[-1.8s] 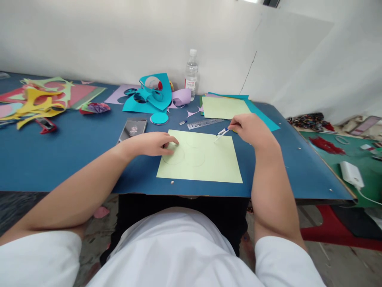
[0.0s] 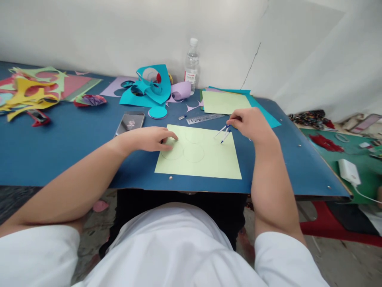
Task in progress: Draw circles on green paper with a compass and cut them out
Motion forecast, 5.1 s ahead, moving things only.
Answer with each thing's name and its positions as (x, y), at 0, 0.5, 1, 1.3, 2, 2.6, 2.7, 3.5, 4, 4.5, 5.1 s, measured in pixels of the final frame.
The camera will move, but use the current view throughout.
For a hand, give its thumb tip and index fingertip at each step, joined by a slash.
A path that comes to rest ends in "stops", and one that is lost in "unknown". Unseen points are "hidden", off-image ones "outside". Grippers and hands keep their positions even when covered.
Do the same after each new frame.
white and blue drawing compass: (224, 132) (216, 127) (213, 132) (212, 132) (214, 125) (222, 131) (222, 132) (213, 135) (211, 131) (210, 130) (221, 132)
right hand: (227, 122)/(228, 127) (218, 119)/(215, 122) (215, 123)/(212, 124) (212, 121)/(209, 124) (219, 115)/(217, 118) (226, 120)/(226, 126) (226, 121)/(227, 128) (211, 118)/(210, 123) (212, 114)/(213, 120) (211, 117)/(213, 122) (220, 120)/(225, 123)

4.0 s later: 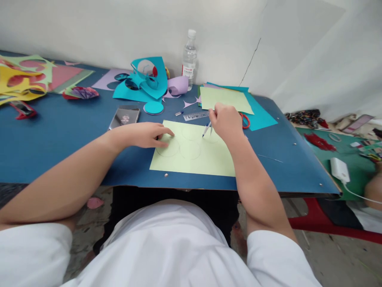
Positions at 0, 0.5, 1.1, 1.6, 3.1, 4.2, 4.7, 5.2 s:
white and blue drawing compass: (208, 128) (207, 127) (218, 129) (218, 125) (210, 130) (218, 126) (215, 123) (211, 124)
right hand: (209, 111)/(210, 118) (209, 114)/(210, 119) (217, 117)/(222, 121) (222, 116)/(222, 120) (214, 117)/(215, 123) (221, 117)/(219, 120) (220, 116)/(217, 119) (216, 113)/(210, 118)

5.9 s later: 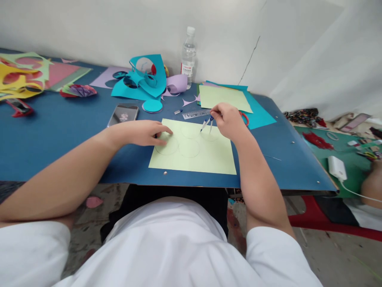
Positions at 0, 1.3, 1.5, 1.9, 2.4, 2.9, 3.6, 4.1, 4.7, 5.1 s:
white and blue drawing compass: (208, 124) (209, 135) stops
right hand: (211, 113)/(209, 117) (210, 124)/(210, 127) (209, 127)/(211, 129) (211, 128)/(212, 130) (210, 128)/(211, 130) (210, 128)/(211, 130) (212, 127)/(211, 130) (208, 130)/(210, 131) stops

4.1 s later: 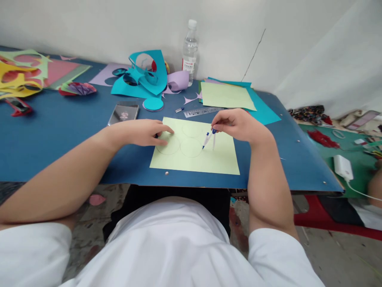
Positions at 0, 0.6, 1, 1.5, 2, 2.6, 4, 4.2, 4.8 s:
white and blue drawing compass: (211, 138) (212, 137) (212, 136) (212, 137) (211, 137) (211, 138) (211, 139) (213, 138) (223, 140)
right hand: (210, 128)/(212, 130) (212, 126)/(213, 129) (211, 126)/(213, 128) (211, 126)/(213, 129) (209, 129)/(213, 130) (209, 129)/(211, 130) (214, 127)/(211, 132) (219, 126)/(216, 132) (228, 130)/(232, 140)

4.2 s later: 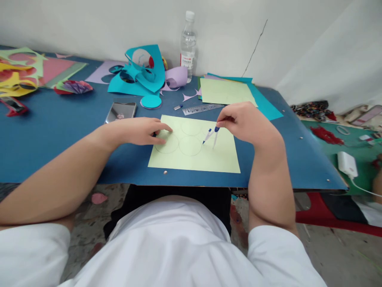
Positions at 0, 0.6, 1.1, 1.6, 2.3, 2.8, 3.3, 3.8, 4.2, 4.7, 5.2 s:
white and blue drawing compass: (213, 136) (223, 138) (224, 146) (215, 149) (209, 144) (210, 139) (210, 144) (223, 143) (223, 141) (222, 149) (211, 146)
right hand: (219, 123)/(215, 129) (228, 127)/(232, 137) (234, 138)/(234, 149) (220, 134)/(221, 145) (214, 125)/(216, 137) (214, 124)/(218, 134) (216, 131)/(222, 141) (225, 133)/(234, 138) (227, 130)/(234, 134) (223, 138)/(235, 145) (210, 131)/(219, 141)

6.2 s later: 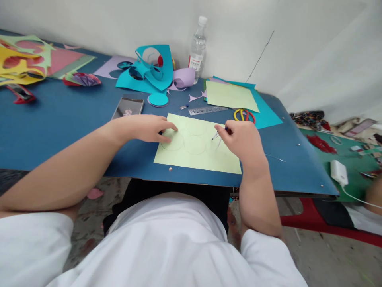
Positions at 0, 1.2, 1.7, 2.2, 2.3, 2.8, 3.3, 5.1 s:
white and blue drawing compass: (218, 139) (205, 117) (194, 124) (187, 128) (187, 128) (187, 128) (182, 124) (202, 111)
left hand: (171, 140)/(176, 131) (171, 134)/(172, 127) (179, 129)/(180, 119) (186, 131)/(188, 126) (186, 135)/(189, 128) (183, 137)/(185, 130) (176, 130)/(182, 122) (177, 122)/(179, 113)
right hand: (217, 127)/(229, 137) (207, 100)/(220, 117) (194, 107)/(209, 123) (191, 114)/(200, 127) (189, 116)/(199, 128) (184, 119)/(195, 127) (191, 123)/(194, 123) (240, 116)/(240, 114)

